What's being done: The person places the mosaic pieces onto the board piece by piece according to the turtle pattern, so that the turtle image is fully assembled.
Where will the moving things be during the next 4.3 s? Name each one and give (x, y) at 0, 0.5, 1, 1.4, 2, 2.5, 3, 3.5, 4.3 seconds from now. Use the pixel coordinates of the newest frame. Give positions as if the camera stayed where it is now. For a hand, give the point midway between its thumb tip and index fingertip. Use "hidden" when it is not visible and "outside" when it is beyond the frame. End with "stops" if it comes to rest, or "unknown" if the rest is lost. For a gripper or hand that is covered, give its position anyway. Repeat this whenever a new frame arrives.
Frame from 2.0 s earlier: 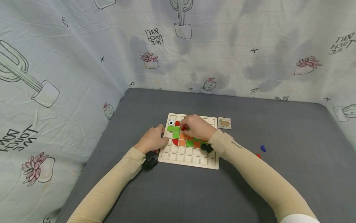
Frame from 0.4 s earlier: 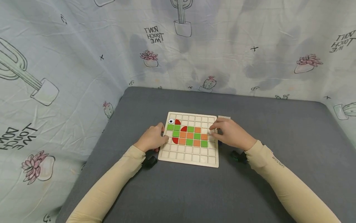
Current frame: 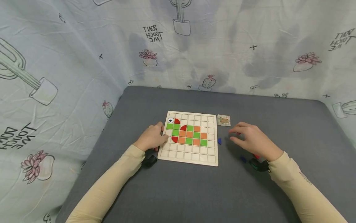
red quarter-circle mosaic piece: (257, 156) (257, 155) (257, 153) (255, 153) (224, 135) (206, 128) stops
right hand: (229, 138) (249, 149) (253, 157) (252, 156) (222, 139) (204, 132) (201, 132) (202, 132) (208, 132)

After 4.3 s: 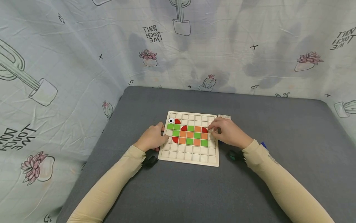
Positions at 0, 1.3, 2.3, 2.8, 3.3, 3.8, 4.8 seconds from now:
right hand: (208, 132) (221, 142) (214, 138) (209, 138) (210, 137) (211, 137) (258, 136)

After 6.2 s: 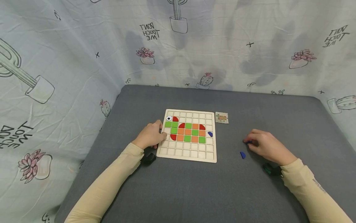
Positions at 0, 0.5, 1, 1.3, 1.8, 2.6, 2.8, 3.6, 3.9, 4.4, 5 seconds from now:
blue semicircle mosaic piece: (249, 142) (220, 141) (190, 142) (180, 143) (178, 146) stops
blue semicircle mosaic piece: (243, 155) (243, 155) (243, 155) (243, 155) (243, 155) (243, 155) (243, 155) (243, 154) (243, 153) (239, 152) (214, 144)
right hand: (246, 145) (218, 143) (188, 144) (177, 145) (176, 147) (182, 145) (195, 145) (234, 151) (236, 155) (236, 154) (212, 147)

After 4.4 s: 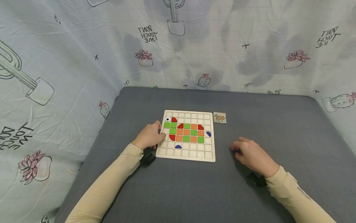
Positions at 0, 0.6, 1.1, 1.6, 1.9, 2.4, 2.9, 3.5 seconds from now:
blue semicircle mosaic piece: (236, 151) (212, 144) (193, 145) stops
right hand: (234, 153) (210, 146) (191, 148) (190, 149) (190, 150) (190, 150) (190, 151) (206, 128)

